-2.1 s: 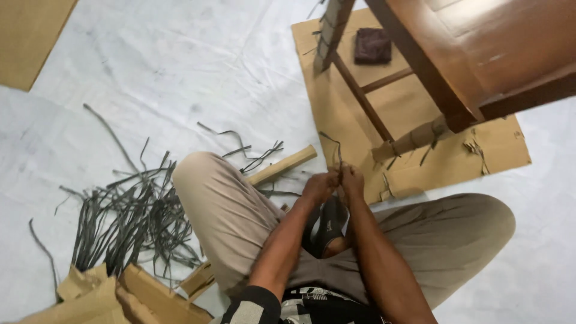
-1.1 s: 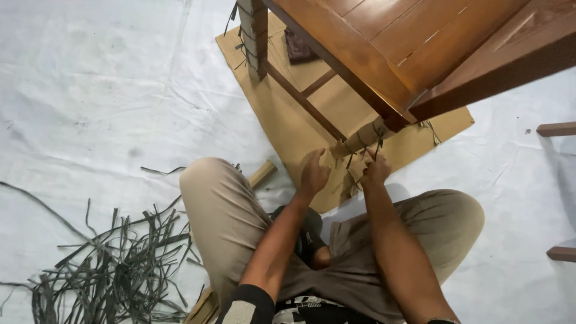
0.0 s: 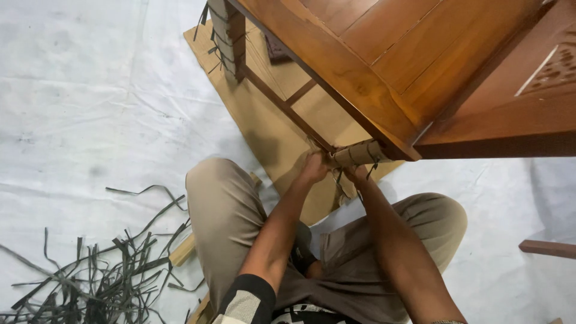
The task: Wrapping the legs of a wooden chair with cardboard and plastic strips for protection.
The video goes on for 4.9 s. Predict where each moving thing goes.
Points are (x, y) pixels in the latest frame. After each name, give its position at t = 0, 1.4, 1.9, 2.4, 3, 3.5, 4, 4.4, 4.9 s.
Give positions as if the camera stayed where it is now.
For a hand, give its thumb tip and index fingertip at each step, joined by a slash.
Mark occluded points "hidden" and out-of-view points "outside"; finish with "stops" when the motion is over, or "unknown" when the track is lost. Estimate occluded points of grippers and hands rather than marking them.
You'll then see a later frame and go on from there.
left hand: (329, 164)/(329, 157) (325, 165)/(323, 162) (324, 171)/(320, 169) (319, 174)/(323, 173) (319, 171)/(319, 169) (321, 171)/(319, 169) (320, 162)/(318, 162) (322, 164)/(323, 166) (319, 174)/(324, 170)
right hand: (347, 154)/(341, 151) (328, 177)/(326, 176) (333, 172)/(334, 171) (329, 169)/(332, 169) (329, 176)/(334, 177) (330, 182)/(327, 175) (330, 172)/(333, 174) (330, 170)/(334, 170) (329, 175)/(331, 173)

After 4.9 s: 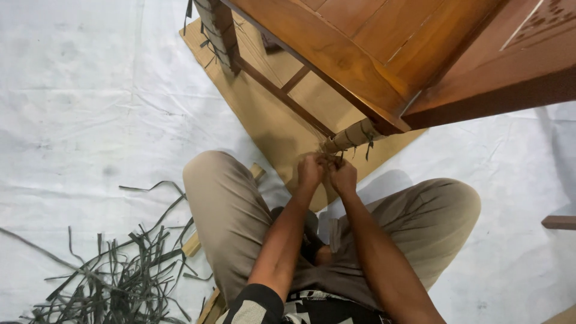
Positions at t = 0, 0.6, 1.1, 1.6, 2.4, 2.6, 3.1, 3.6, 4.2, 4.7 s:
left hand: (320, 163)/(325, 159) (318, 154)/(317, 152) (318, 153)/(317, 151) (329, 161)/(330, 158) (320, 164)/(327, 159) (320, 163)/(326, 161) (316, 150)/(319, 154) (327, 153)/(326, 152) (329, 150)/(324, 151) (326, 156)/(325, 151)
right hand: (330, 164)/(332, 161) (344, 156)/(348, 159) (344, 155)/(349, 161) (329, 164)/(328, 166) (331, 157)/(335, 157) stops

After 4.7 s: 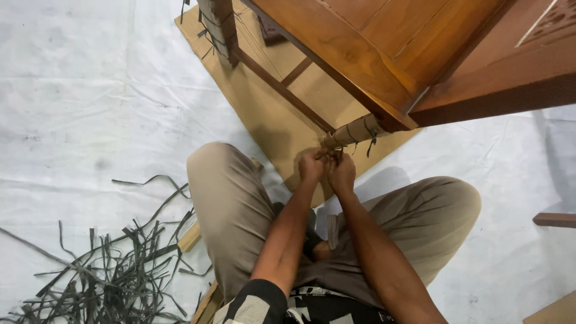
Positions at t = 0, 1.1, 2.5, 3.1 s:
thin dark plastic tying strip: (329, 153) (330, 154) (329, 156) (342, 153)
left hand: (326, 156)/(325, 151) (322, 153)/(321, 153) (329, 160)/(324, 156) (334, 160)/(339, 153)
right hand: (332, 160)/(334, 158) (334, 163)/(337, 165) (330, 170)/(328, 169) (366, 156)/(369, 149)

